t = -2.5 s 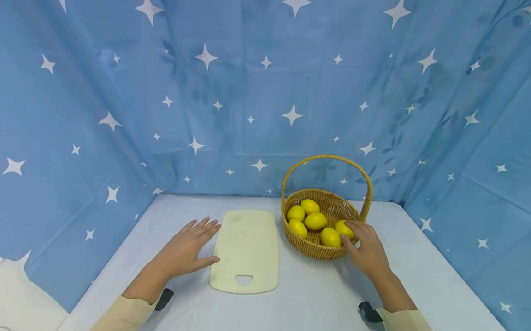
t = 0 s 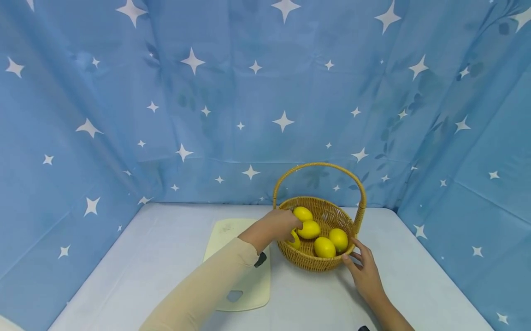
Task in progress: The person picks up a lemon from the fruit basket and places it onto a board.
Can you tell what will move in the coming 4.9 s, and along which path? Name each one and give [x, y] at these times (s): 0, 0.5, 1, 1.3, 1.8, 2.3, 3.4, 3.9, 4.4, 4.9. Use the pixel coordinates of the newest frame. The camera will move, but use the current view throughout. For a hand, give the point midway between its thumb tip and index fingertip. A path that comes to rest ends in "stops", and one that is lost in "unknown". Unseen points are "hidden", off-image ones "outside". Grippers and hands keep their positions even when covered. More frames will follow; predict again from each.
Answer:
yellow lemon: [294, 239] [295, 240] [297, 242] [300, 238] [298, 232] [282, 231] [255, 225] stops
left hand: [302, 239] [302, 241] [304, 244] [308, 241] [306, 234] [288, 234] [262, 226] stops

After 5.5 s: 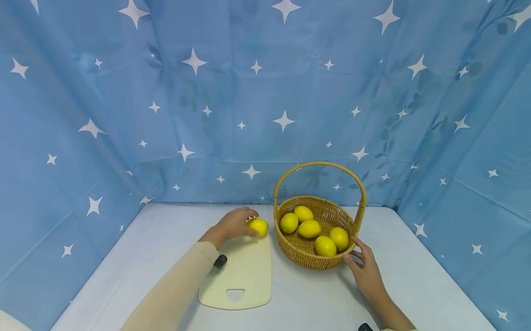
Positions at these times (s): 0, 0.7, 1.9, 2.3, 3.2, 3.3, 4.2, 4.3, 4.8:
yellow lemon: [325, 246] [325, 246] [325, 246] [325, 246] [326, 247] [326, 246] [314, 232] [311, 231] [294, 231]
left hand: [262, 227] [276, 231] [329, 241] [332, 247] [331, 249] [331, 249] [321, 234] [317, 234] [302, 233]

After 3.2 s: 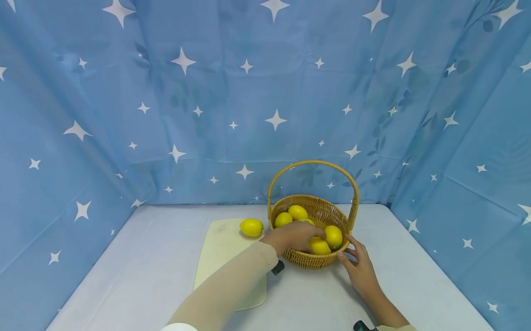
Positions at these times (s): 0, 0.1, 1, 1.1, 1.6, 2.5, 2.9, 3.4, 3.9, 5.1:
yellow lemon: [320, 246] [320, 245] [308, 231] [305, 230] [288, 231] [248, 226] [232, 223] [219, 226] stops
left hand: [325, 248] [325, 247] [315, 233] [311, 233] [296, 233] [252, 227] [237, 224] [225, 227] stops

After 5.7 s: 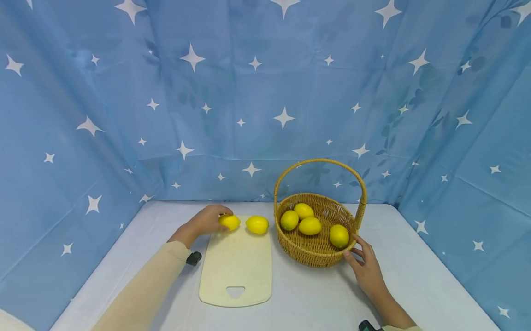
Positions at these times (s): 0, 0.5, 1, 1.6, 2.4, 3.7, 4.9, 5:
left hand: [234, 223] [235, 223] [240, 220] [267, 229] [306, 230] [358, 242] [342, 244] [340, 243]

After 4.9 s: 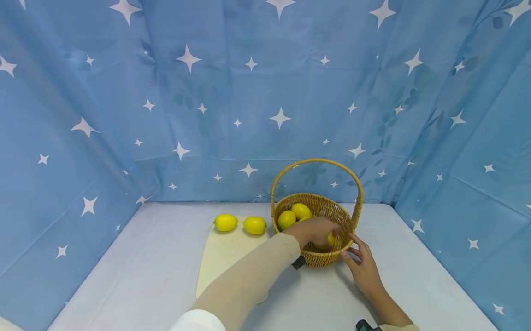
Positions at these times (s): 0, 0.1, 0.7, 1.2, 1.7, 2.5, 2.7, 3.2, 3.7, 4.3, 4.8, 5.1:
yellow lemon: [330, 239] [329, 240] [328, 244] [325, 236] [320, 234] [301, 235] [293, 235] [273, 238] [258, 242] [252, 244] stops
left hand: [339, 243] [337, 243] [332, 245] [331, 237] [327, 233] [309, 236] [300, 236] [280, 238] [265, 242] [259, 245] stops

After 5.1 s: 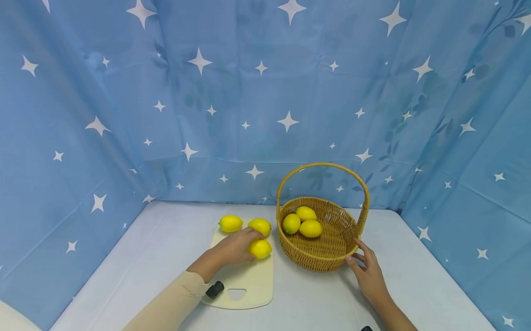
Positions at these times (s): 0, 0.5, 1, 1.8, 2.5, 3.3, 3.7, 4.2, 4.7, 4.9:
left hand: [264, 251] [264, 251] [267, 249] [300, 237] [319, 227] [333, 230] [334, 233] [332, 232] [324, 236] [321, 240]

